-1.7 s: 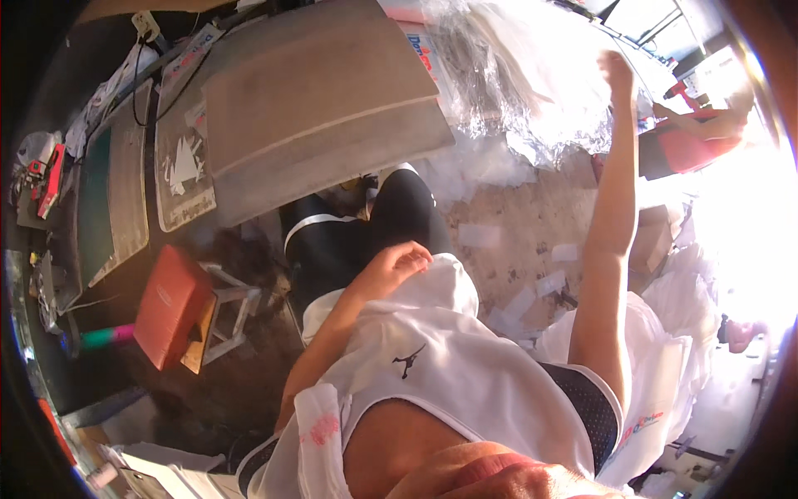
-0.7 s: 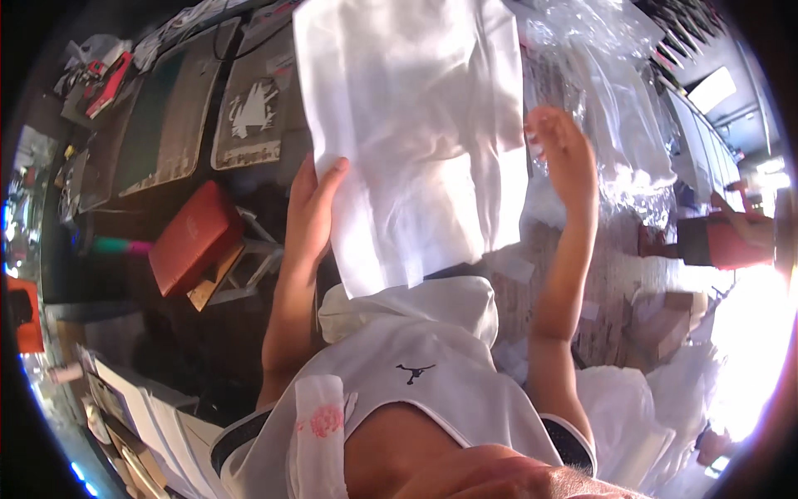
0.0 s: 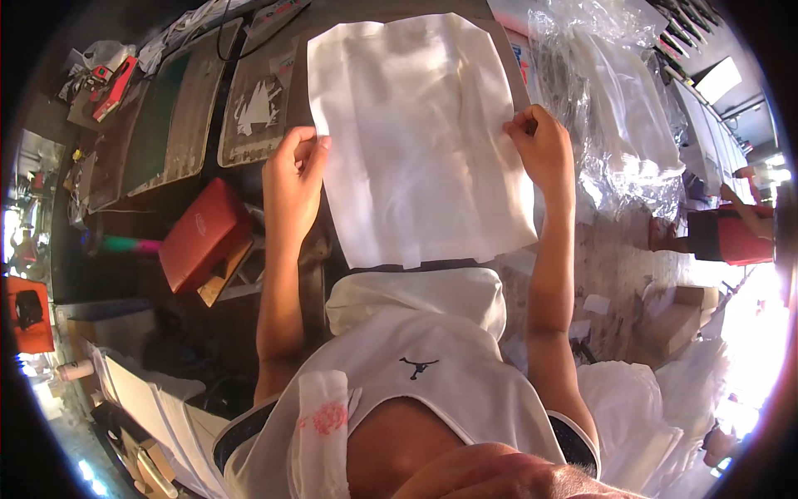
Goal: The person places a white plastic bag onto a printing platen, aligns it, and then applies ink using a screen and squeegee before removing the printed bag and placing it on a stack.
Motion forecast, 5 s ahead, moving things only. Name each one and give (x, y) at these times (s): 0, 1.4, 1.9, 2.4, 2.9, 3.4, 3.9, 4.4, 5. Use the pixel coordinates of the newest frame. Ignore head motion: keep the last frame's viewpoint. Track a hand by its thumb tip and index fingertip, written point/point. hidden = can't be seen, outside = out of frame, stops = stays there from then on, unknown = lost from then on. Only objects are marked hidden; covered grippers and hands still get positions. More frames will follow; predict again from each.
white tote bag: (421, 140) (417, 97) (435, 99) (415, 97) (411, 93) (412, 87) (416, 96) (419, 97) (408, 103)
logo transfer film: (519, 60) (519, 60) (519, 60) (519, 60) (519, 60) (519, 60) (519, 60) (519, 60) (425, 80)
left hand: (327, 140)/(319, 144) (329, 64)/(316, 65) (368, 82)/(352, 62) (426, 171)/(437, 150) (426, 168)/(437, 148) (434, 171)/(444, 153) (429, 181)/(439, 164) (432, 188)/(438, 167) (401, 57)/(399, 32)
right hand: (509, 127)/(520, 127) (502, 67)/(497, 59) (550, 84)/(549, 78) (525, 133)/(523, 121) (552, 108)/(553, 105) (548, 106)/(549, 95) (532, 129)/(530, 117) (538, 133)/(537, 130) outside/(421, 12)

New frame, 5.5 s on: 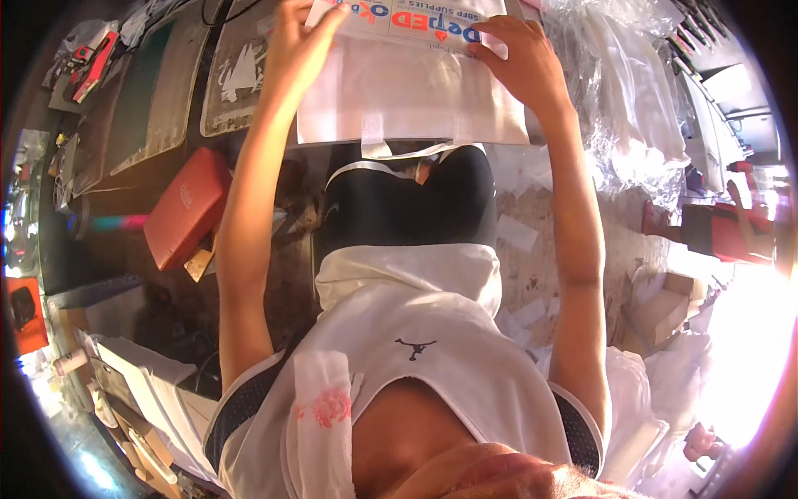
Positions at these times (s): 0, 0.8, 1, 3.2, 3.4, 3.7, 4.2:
logo transfer film: (405, 22) (403, 25) (406, 24) (326, 2) hidden hidden hidden
red press top plate with handle: hidden hidden hidden hidden (379, 31) (399, 95) (399, 61)
left hand: (343, 11)/(325, 3) (387, 58)/(398, 25) (388, 58)/(398, 24) (197, 389)/(195, 312) (35, 323)/(37, 211) outside (403, 14)/outside

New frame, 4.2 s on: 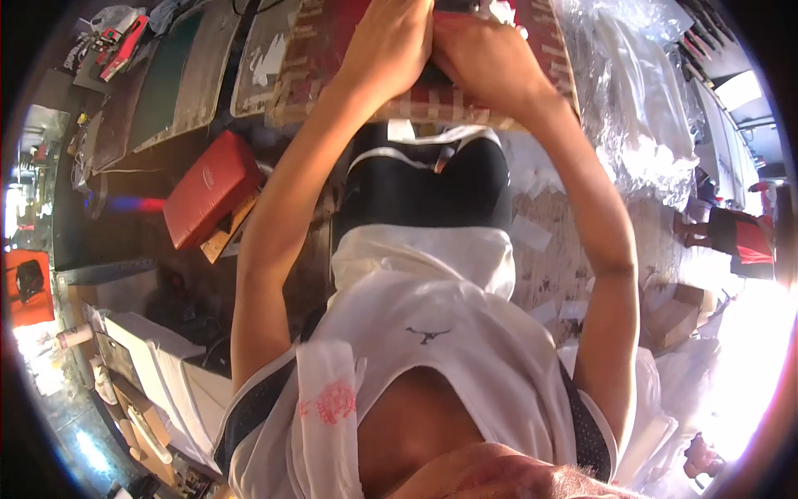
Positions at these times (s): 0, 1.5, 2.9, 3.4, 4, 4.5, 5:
red press top plate with handle: (424, 50) (430, 40) (417, 64) (432, 60) (424, 58) (427, 52) (428, 43)
left hand: (428, 8)/outside (468, 45)/(446, 15) (458, 37)/(436, 6) (472, 39)/(451, 7) (468, 41)/(438, 6) (460, 48)/(436, 15) (464, 51)/(443, 19)
right hand: (438, 51)/(447, 46) (401, 11)/(409, 13) (407, 2)/(419, 9) (422, 6)/(433, 11) (409, 7)/(419, 8) (410, 7)/(422, 12) (402, 14)/(412, 17)

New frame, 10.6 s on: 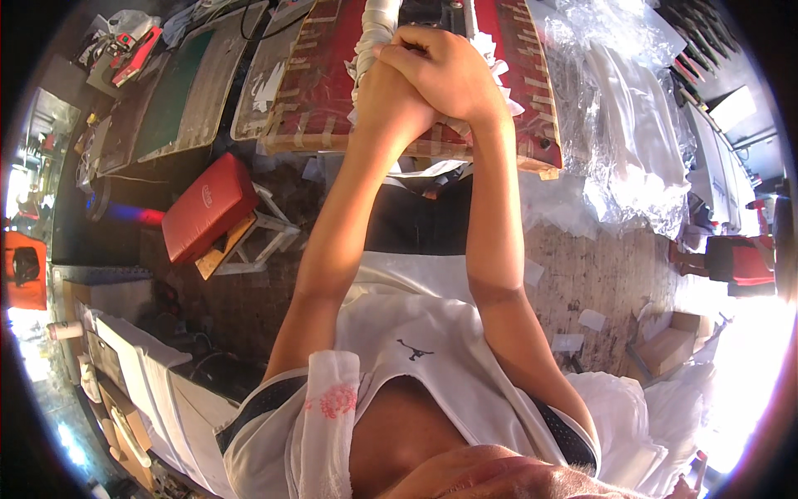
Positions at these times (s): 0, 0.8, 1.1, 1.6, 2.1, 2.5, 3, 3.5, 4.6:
white tote bag: (430, 170) (430, 170) (430, 170) (430, 170) (430, 170) (430, 170) (430, 170) (430, 170) (419, 112)
red press top plate with handle: (415, 71) (415, 72) (415, 72) (415, 73) (415, 75) (414, 75) (413, 75) (412, 72) (420, 50)
left hand: (442, 81)/(421, 53) (445, 84)/(419, 52) (441, 80)/(419, 54) (445, 85)/(420, 53) (442, 83)/(422, 56) (449, 87)/(423, 55) (462, 123)/(450, 78) (451, 158)/(441, 114) (409, 161)/(421, 140)
right hand: (382, 52)/(399, 56) (385, 54)/(396, 57) (385, 54)/(396, 58) (382, 52)/(400, 56) (381, 51)/(400, 56) (384, 55)/(396, 57) (416, 45)/(414, 38) (493, 72)/(471, 80) (472, 147)/(477, 139)

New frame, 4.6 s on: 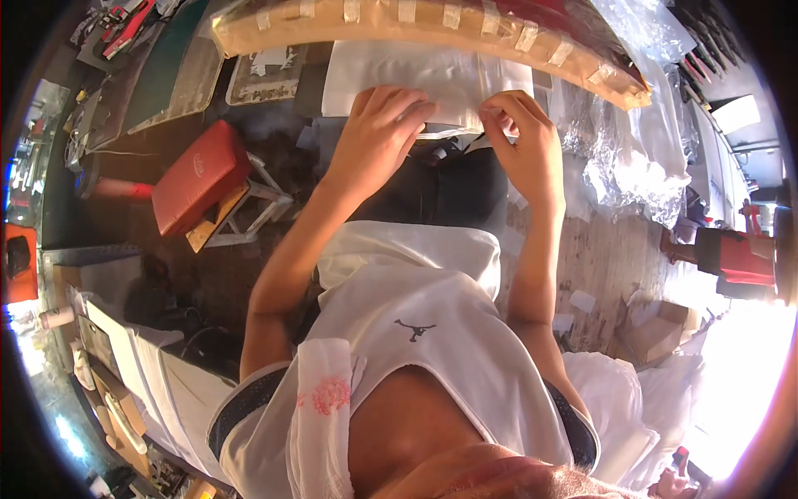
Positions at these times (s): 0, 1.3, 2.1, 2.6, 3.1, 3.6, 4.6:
white tote bag: (430, 77) (430, 73) (436, 77) (439, 79) (434, 83) (441, 86) (398, 109)
logo transfer film: hidden (424, 36) (451, 38) (581, 99) (536, 225) (517, 203) hidden
left hand: (417, 127)/(431, 106) (354, 10)/(360, 6) (349, 18)/(358, 10) (347, 18)/(357, 9) (355, 30)/(387, 23) (450, 160)/(471, 124) (300, 147)/(301, 154)
right hand: (484, 116)/(490, 108) (376, 8)/(366, 5) (478, 22)/(481, 16) (631, 120)/(630, 115) (577, 219)/(575, 214) (530, 188)/(529, 186) (481, 7)/(490, 1)

